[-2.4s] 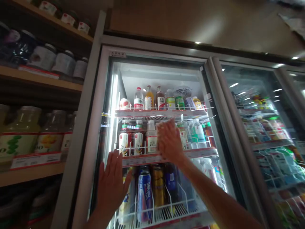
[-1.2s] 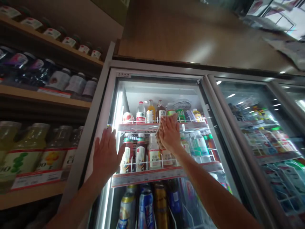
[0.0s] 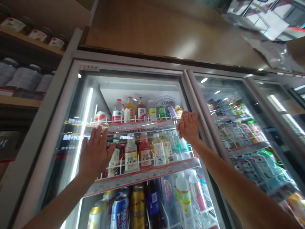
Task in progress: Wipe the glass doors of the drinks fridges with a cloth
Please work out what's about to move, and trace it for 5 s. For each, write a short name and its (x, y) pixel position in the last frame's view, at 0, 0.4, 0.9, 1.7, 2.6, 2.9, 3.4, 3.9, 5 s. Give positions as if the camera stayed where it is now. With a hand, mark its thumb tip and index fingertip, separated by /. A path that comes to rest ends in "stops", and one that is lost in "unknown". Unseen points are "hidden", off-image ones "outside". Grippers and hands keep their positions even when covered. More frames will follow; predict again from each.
light brown cleaning cloth: (187, 125) (176, 120) (138, 122) (138, 126) (194, 141) (155, 155) (137, 157) (131, 163) (178, 172)
left hand: (113, 143)/(106, 129) (107, 140)/(100, 127) (86, 143)/(79, 129) (73, 142)/(70, 125) (127, 160)/(122, 143) (125, 163)/(118, 145) (102, 180)/(93, 160) (85, 195)/(74, 173) (110, 207)/(102, 186)
right hand: (178, 124)/(179, 114) (165, 122)/(167, 111) (130, 125)/(131, 113) (129, 130)/(127, 118) (184, 141)/(185, 129) (159, 158)/(154, 144) (139, 161)/(135, 145) (129, 169)/(123, 153) (169, 173)/(170, 157)

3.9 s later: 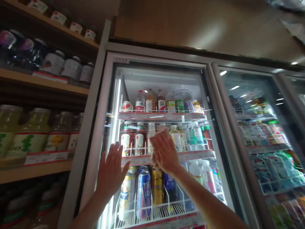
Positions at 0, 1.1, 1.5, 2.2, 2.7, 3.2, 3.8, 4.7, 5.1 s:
light brown cleaning cloth: (160, 145) (200, 158) (212, 158) (190, 164) (158, 145) (128, 122) (153, 113) (187, 124) (220, 151)
left hand: (128, 163)/(122, 146) (146, 174)/(142, 158) (157, 172)/(155, 157) (144, 185)/(140, 169) (120, 190)/(114, 173) (98, 172)/(90, 156) (119, 131)/(111, 116) (145, 125)/(138, 113) (153, 147)/(148, 131)
right hand: (158, 150)/(154, 137) (191, 158)/(193, 144) (201, 159)/(205, 146) (185, 167)/(183, 153) (151, 155)/(148, 141) (120, 135)/(117, 123) (151, 116)/(149, 106) (187, 124)/(186, 113) (212, 148)/(217, 136)

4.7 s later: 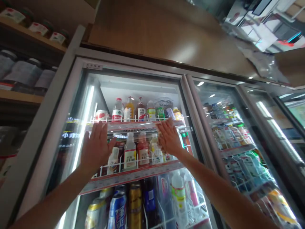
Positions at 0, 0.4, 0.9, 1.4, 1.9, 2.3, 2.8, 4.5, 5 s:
light brown cleaning cloth: (165, 133) (198, 160) (171, 183) (145, 195) (149, 152) (144, 123) (166, 126) (88, 128) (131, 126)
left hand: (116, 138)/(110, 125) (125, 164)/(120, 145) (127, 185)/(124, 166) (121, 203)/(120, 183) (156, 158)/(153, 145) (154, 127)/(151, 117) (174, 129)/(175, 121) (110, 132)/(113, 121) (141, 129)/(143, 120)
right hand: (166, 133)/(164, 122) (191, 156)/(194, 144) (167, 181)/(161, 165) (143, 201)/(132, 187) (162, 177)/(164, 158) (206, 166)/(206, 151) (210, 155)/(207, 141) (178, 151)/(175, 137) (199, 167)/(193, 152)

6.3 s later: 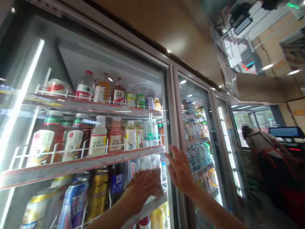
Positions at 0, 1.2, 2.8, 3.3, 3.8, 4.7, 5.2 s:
light brown cleaning cloth: (147, 182) hidden (108, 92) (104, 82) (162, 114) (149, 107) (115, 99)
right hand: (170, 163)/(165, 153) (144, 192)/(142, 173) (172, 142)/(169, 130) (173, 121)/(173, 111) (186, 128)/(185, 118) (172, 121)/(171, 112) (161, 119)/(161, 108)

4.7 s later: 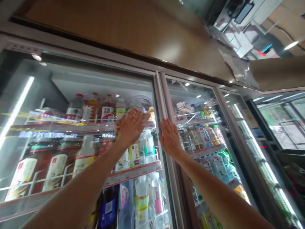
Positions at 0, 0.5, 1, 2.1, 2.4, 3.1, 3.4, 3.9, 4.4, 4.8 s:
light brown cleaning cloth: (132, 120) (88, 120) (8, 120) (33, 110) (91, 120) (129, 119) (140, 120) (144, 124) (137, 124) (120, 121)
right hand: (160, 133)/(158, 122) (146, 133)/(145, 121) (117, 135)/(115, 122) (136, 144)/(134, 130) (96, 124)/(99, 111) (127, 116)/(128, 108) (137, 121)/(138, 111) (140, 127)/(141, 117) (127, 126)/(130, 116) (109, 123)/(112, 114)

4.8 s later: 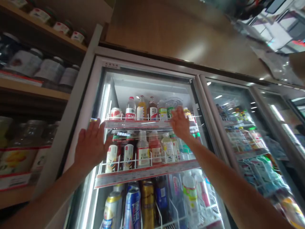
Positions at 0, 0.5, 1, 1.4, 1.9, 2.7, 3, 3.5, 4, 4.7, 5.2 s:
light brown cleaning cloth: (177, 118) (167, 113) (147, 113) (146, 116) (202, 127) (153, 144) (184, 135) (172, 137) (155, 136) (199, 135) (204, 135)
left hand: (113, 136)/(107, 123) (110, 138)/(104, 125) (110, 139)/(104, 125) (110, 140)/(103, 127) (110, 142)/(102, 128) (110, 146)/(102, 131) (113, 150)/(106, 133) (112, 154)/(109, 135) (111, 155)/(110, 136) (113, 155)/(110, 137) (120, 165)/(113, 147)
right hand: (170, 119)/(169, 112) (158, 115)/(156, 107) (144, 117)/(141, 108) (142, 121)/(139, 111) (196, 123)/(198, 117) (149, 151)/(144, 139) (178, 133)/(179, 124) (168, 136)/(168, 125) (150, 141)/(148, 129) (192, 134)/(192, 125) (194, 134)/(195, 126)

